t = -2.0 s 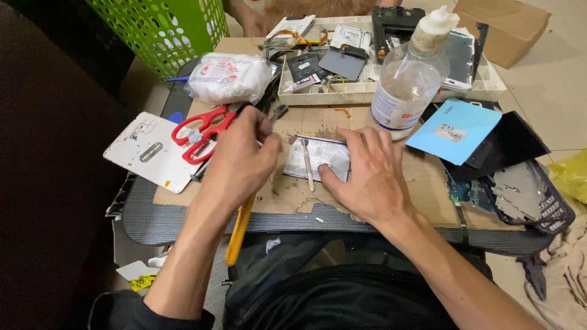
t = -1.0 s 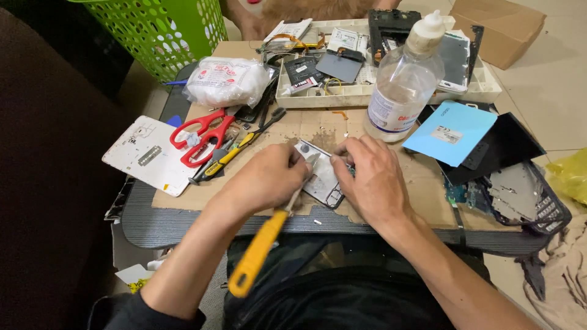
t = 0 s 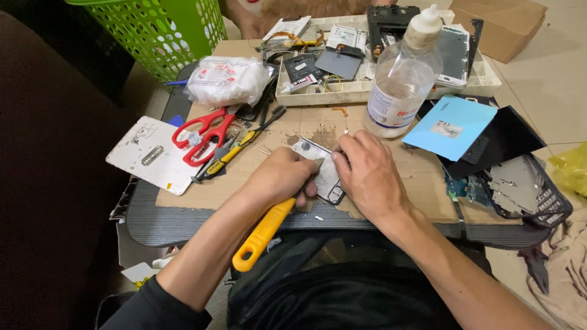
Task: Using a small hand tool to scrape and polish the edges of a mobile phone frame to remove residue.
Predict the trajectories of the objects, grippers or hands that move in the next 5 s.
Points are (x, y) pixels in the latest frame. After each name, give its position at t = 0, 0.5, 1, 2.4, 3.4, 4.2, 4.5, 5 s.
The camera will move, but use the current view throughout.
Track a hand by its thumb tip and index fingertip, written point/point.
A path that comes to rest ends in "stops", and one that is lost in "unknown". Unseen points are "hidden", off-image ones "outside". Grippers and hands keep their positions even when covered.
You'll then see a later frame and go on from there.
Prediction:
yellow-handled knife: (278, 215) (276, 212) (285, 216) (284, 211) (285, 214) (284, 212) (280, 204) (296, 215)

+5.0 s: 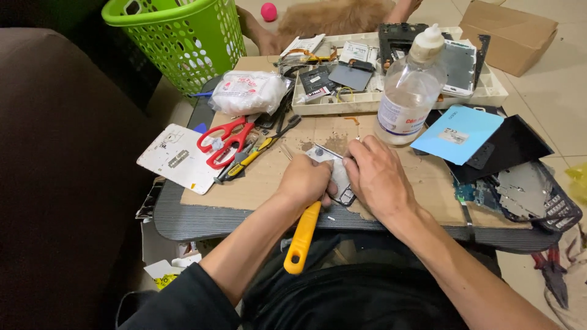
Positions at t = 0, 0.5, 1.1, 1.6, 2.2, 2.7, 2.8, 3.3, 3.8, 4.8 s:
yellow-handled knife: (309, 216) (296, 208) (303, 208) (295, 208) (308, 212) (298, 221) (297, 220) (297, 220) (298, 220) (230, 220)
left hand: (330, 166)/(335, 185) (328, 168)/(329, 188) (336, 165)/(326, 168) (334, 167)/(330, 189) (339, 163)/(341, 188) (323, 157)/(326, 171) (324, 155)/(327, 170) (320, 156)/(324, 169) (319, 154)/(322, 167) (311, 148)/(317, 148)
right hand: (344, 161)/(349, 160) (346, 160)/(349, 160) (344, 162)/(349, 160) (344, 161)/(348, 159) (345, 162)/(348, 160) (346, 157)/(338, 150) (342, 159)/(335, 156) (349, 163)/(335, 164) (340, 158)/(334, 155) (347, 162)/(345, 156)

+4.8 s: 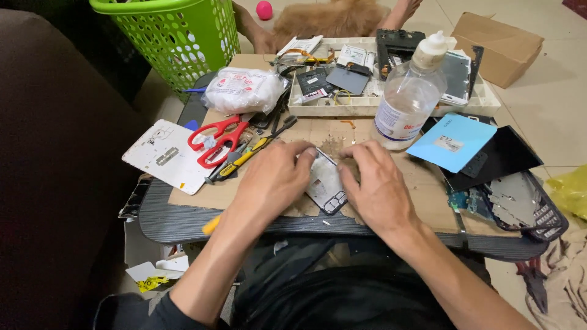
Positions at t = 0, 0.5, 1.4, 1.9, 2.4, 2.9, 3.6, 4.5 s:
yellow-handled knife: (220, 222) (242, 174) (242, 167) (244, 153) (244, 152) (243, 159) (245, 156) (245, 145)
left hand: (307, 150)/(313, 150) (315, 161)/(311, 164) (316, 166)/(313, 163) stops
right hand: (342, 166)/(340, 159) (333, 178)/(343, 169) (350, 174)/(343, 168) stops

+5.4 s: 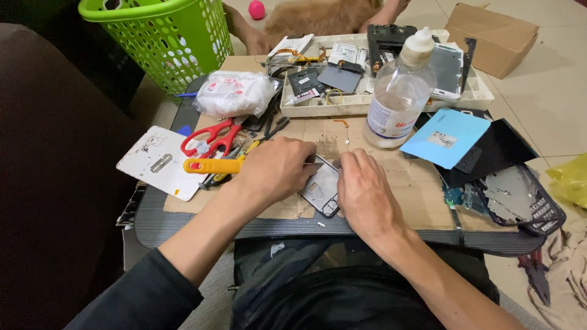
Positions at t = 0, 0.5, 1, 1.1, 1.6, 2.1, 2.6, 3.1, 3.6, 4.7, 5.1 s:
yellow-handled knife: (234, 166) (238, 161) (242, 165) (239, 172) (239, 173) (245, 187) (242, 188) (241, 188) (247, 189) (246, 188) (245, 181)
left hand: (311, 169)/(307, 163) (317, 172)/(316, 169) (322, 181)/(321, 175) (317, 176)/(315, 170) (311, 171)/(312, 170) (312, 172)/(310, 174) (308, 166)/(311, 168) (305, 166)/(306, 166) (311, 168)/(312, 172) stops

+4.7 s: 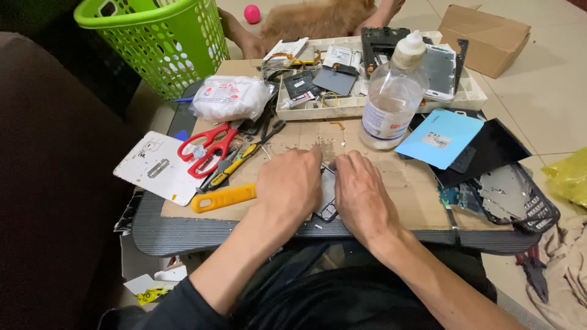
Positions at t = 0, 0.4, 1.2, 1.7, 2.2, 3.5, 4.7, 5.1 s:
yellow-handled knife: (243, 192) (242, 185) (236, 187) (237, 183) (240, 183) (239, 179) (238, 185) (240, 186)

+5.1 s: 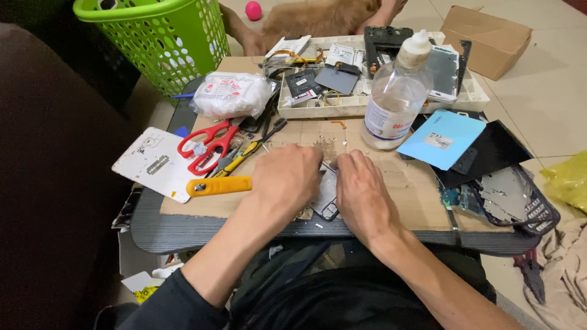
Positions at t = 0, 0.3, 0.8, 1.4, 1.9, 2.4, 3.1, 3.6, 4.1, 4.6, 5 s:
yellow-handled knife: (239, 183) (238, 181) (241, 184) (240, 185) (239, 186) (238, 187) (242, 190) (241, 187) (236, 188) (189, 216) (197, 210)
left hand: (302, 173)/(308, 172) (302, 173)/(305, 172) (310, 168)/(307, 175) (308, 168)/(305, 173) (306, 171)/(307, 175) (301, 167)/(308, 170) (308, 173)/(313, 172) (309, 170)/(312, 174) (300, 169)/(304, 167) (244, 145)/(245, 135) (244, 151)/(247, 150)

